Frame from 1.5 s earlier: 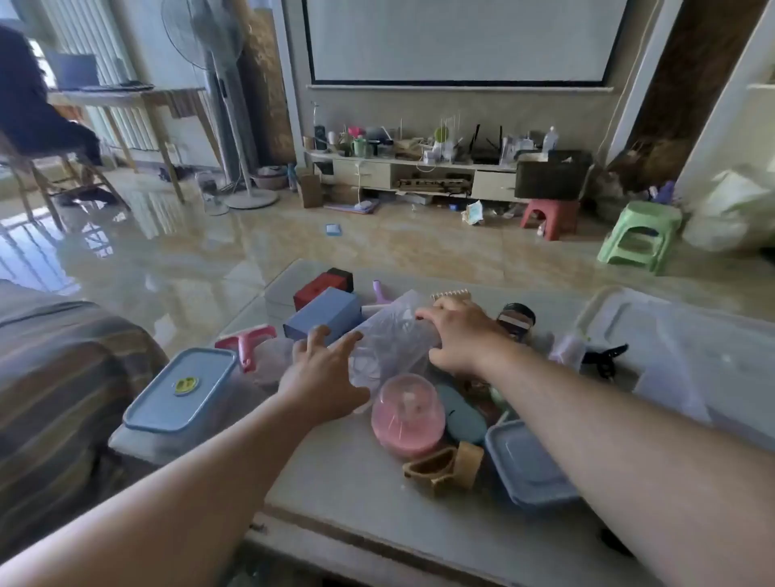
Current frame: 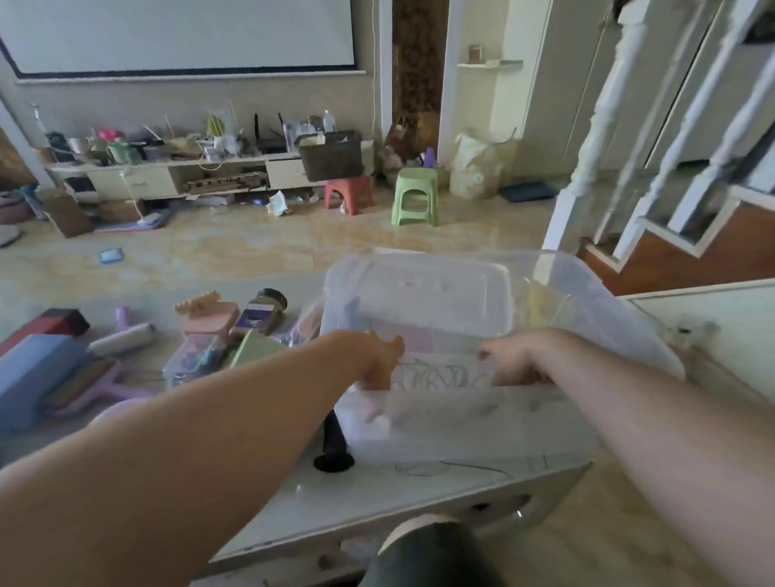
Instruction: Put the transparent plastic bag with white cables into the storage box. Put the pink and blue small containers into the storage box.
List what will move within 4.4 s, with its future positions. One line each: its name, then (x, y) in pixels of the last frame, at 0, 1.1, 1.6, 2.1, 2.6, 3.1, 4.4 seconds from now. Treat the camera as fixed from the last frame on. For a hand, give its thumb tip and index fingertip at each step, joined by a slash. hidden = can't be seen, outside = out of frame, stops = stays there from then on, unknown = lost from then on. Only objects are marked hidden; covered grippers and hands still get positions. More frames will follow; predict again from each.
transparent pack of white cables: (438, 378) hidden hidden hidden (444, 407) stops
round pink container: (149, 434) (149, 434) (152, 435) (114, 326) (389, 263) (391, 284) (461, 365)
small blue-grey lidded container: (224, 448) (224, 448) (239, 439) (147, 302) (414, 326) (386, 364) (389, 354)
left hand: (384, 403)/(400, 332) (169, 484)/(174, 407) (155, 469)/(143, 390) (139, 381)/(95, 272) (388, 308)/(391, 223) (383, 320)/(396, 252) (382, 377)/(385, 366)
right hand: (486, 393)/(479, 351) (256, 458)/(216, 412) (277, 459)/(214, 399) (185, 370)/(135, 231) (428, 358)/(412, 294) (370, 372)/(386, 346) (462, 339)/(480, 359)

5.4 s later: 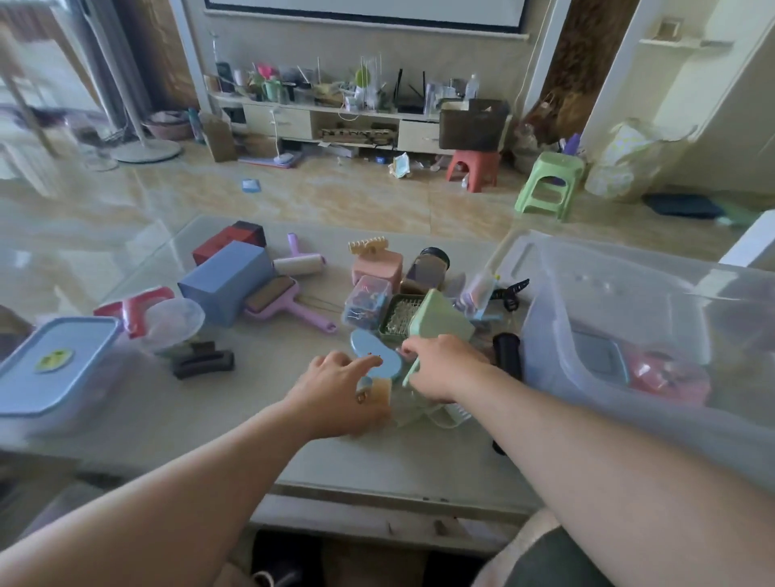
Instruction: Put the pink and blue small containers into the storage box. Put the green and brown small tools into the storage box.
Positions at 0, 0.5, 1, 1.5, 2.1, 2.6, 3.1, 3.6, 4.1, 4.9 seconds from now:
small green dustpan: (437, 321) (477, 318) (707, 201) outside outside (760, 378) (765, 383) (765, 383) outside (670, 332)
brown tape roll: (379, 397) (360, 421) (556, 262) (651, 328) (722, 377) (736, 409) (752, 443) (769, 481) stops
left hand: (389, 407)/(378, 357) (382, 384)/(399, 348) (553, 294)/(583, 232) outside (743, 403)/(735, 371) (705, 385)/(719, 344) (725, 439)/(771, 429) (724, 440)/(749, 406) (736, 430)/(726, 382) (731, 433)/(714, 400)
right hand: (416, 372)/(402, 355) (432, 349)/(453, 350) (721, 273)/(753, 270) outside (763, 376)/(725, 350) (729, 407)/(770, 424) (773, 478)/(771, 479) (773, 457)/(742, 449) outside (721, 323)/(696, 314)

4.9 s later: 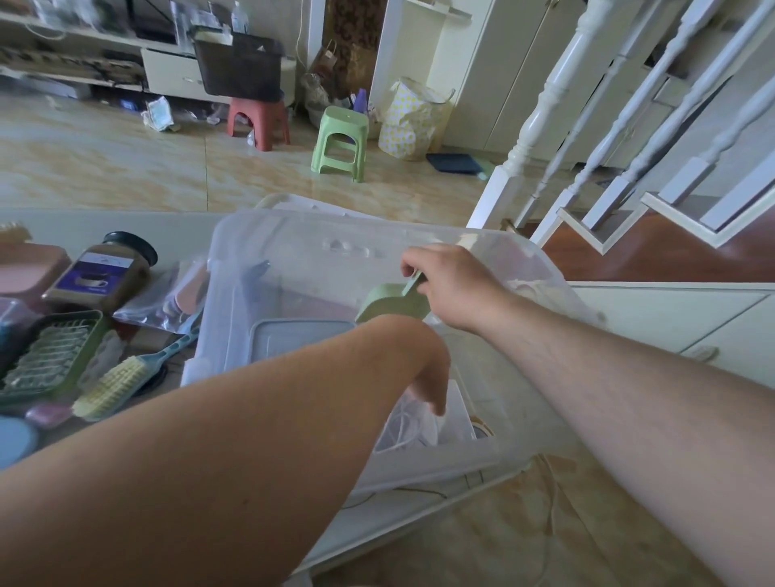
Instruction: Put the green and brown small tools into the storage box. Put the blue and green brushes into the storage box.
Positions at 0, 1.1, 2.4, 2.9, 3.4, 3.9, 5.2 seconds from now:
tan hair claw clip: outside outside (298, 206) (318, 262) (322, 293) (277, 357) hidden
small green brush with white bristles: (61, 505) (61, 505) (328, 270) hidden hidden hidden hidden
blue oval scrubber: (12, 441) (12, 441) (12, 441) (12, 441) (12, 441) (12, 441) outside
blue long-handled scrub brush: (131, 378) hidden hidden hidden hidden hidden (28, 429)
left hand: (443, 405)/(438, 366) outside (297, 220)/(320, 169) (310, 275)/(305, 245) (316, 309)/(323, 246) (303, 265)/(320, 238) outside
right hand: (435, 287)/(412, 281) outside (336, 252)/(339, 251) (320, 281)/(321, 289) (325, 284)/(326, 265) (302, 333)/(301, 343) (67, 403)/(51, 401)

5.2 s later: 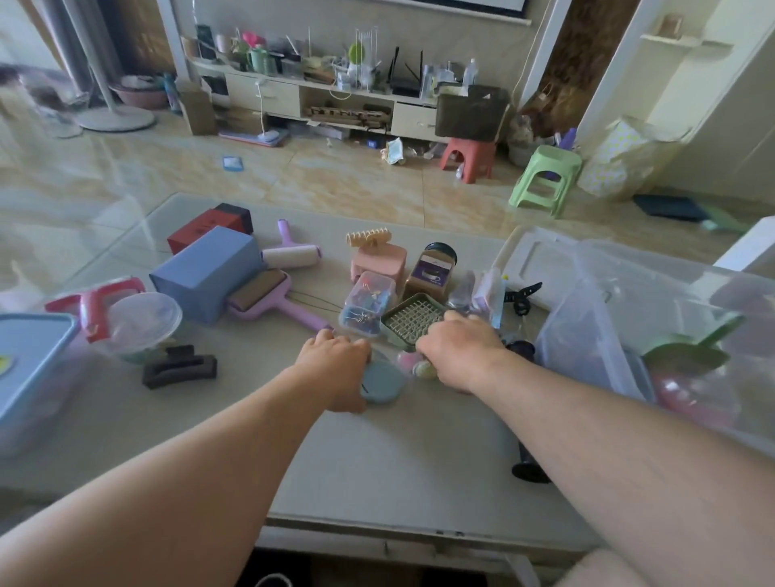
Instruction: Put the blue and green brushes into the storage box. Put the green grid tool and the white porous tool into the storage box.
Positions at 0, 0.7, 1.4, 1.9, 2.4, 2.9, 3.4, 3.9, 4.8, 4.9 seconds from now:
blue oval scrubber: (380, 380) (359, 377) outside (767, 417) outside outside stops
blue long-handled scrub brush: (426, 367) (435, 352) outside outside (761, 440) stops
green grid basket: (415, 320) (415, 320) (415, 320) (415, 320) (415, 320) (415, 320) (415, 320) (415, 320) (432, 321) (443, 314)
left hand: (359, 401)/(363, 357) (334, 403)/(339, 360) outside (748, 434)/(737, 401) (753, 393)/(770, 348) (747, 412)/(757, 396) (710, 306)/(708, 277) (389, 394)/(377, 349) (349, 373)/(366, 360) (356, 376)/(381, 351)
right hand: (441, 357)/(427, 353) (412, 365)/(386, 354) outside (770, 416)/(756, 408) outside/(771, 372) outside/(774, 387) outside/(771, 299) (425, 339)/(418, 309) (435, 354)/(429, 322) (461, 340)/(443, 311)

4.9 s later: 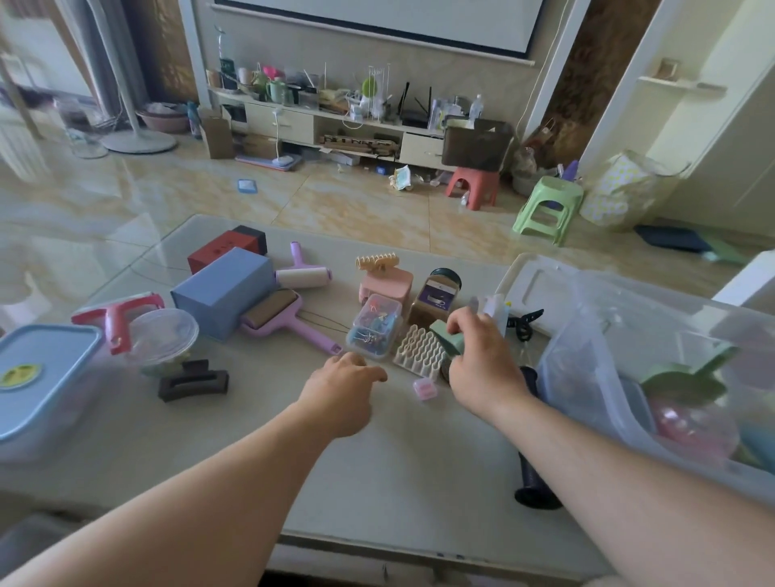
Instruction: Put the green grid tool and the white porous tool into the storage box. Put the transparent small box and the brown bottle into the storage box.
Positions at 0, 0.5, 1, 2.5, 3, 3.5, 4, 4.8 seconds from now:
green grid basket: (447, 338) (471, 367) (513, 309) (650, 404) stops
white honeycomb insert: (420, 351) hidden hidden (681, 399) hidden hidden hidden (638, 440)
small transparent box of colorful clips: (374, 326) (374, 326) (374, 326) (374, 326) (374, 326) (374, 326) (391, 321) (511, 259)
round metal strainer: (461, 378) (461, 378) (461, 378) (461, 378) (461, 378) (461, 378) (453, 375) (567, 296)
left hand: (361, 395)/(386, 372) (438, 369)/(440, 350) (444, 370)/(429, 314) (660, 414)/(714, 355) (633, 431)/(625, 425) (427, 361)/(439, 350) (406, 344)/(386, 300) (525, 303)/(535, 225)
right hand: (464, 363)/(447, 335) (496, 353)/(483, 343) (542, 284)/(545, 280) (672, 383)/(671, 380) (644, 446)/(664, 458) (567, 383)/(542, 358) (461, 389)/(449, 360) (570, 320)/(574, 277)

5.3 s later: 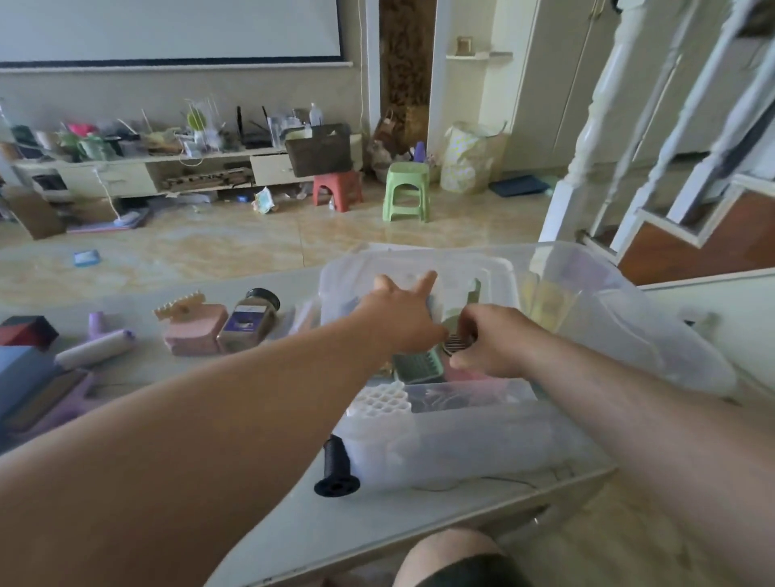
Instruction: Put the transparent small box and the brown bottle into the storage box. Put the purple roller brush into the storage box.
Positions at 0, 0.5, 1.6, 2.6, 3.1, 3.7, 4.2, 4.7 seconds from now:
small transparent box of colorful clips: (326, 317) (423, 342) (402, 344) stops
brown bottle with black cap: (248, 321) (248, 321) (248, 321) (234, 322) (282, 247) (454, 382) (471, 385) (480, 385)
purple roller brush with brown roll: (55, 403) (55, 403) (55, 403) (65, 388) (133, 286) (461, 237) (473, 299) (542, 272)
left hand: (447, 326)/(431, 265) (438, 357)/(424, 321) (225, 356)/(246, 329) (124, 425)/(124, 425) (141, 343)/(142, 325) (429, 301)/(436, 240) (430, 345)/(445, 294) (467, 400)/(487, 364)
right hand: (455, 360)/(460, 342) (456, 368)/(460, 352) (311, 287)/(300, 275) (210, 320)/(260, 273) (284, 283)/(299, 189) (499, 408)/(452, 368) (457, 355)/(456, 336) (557, 299)/(558, 314)

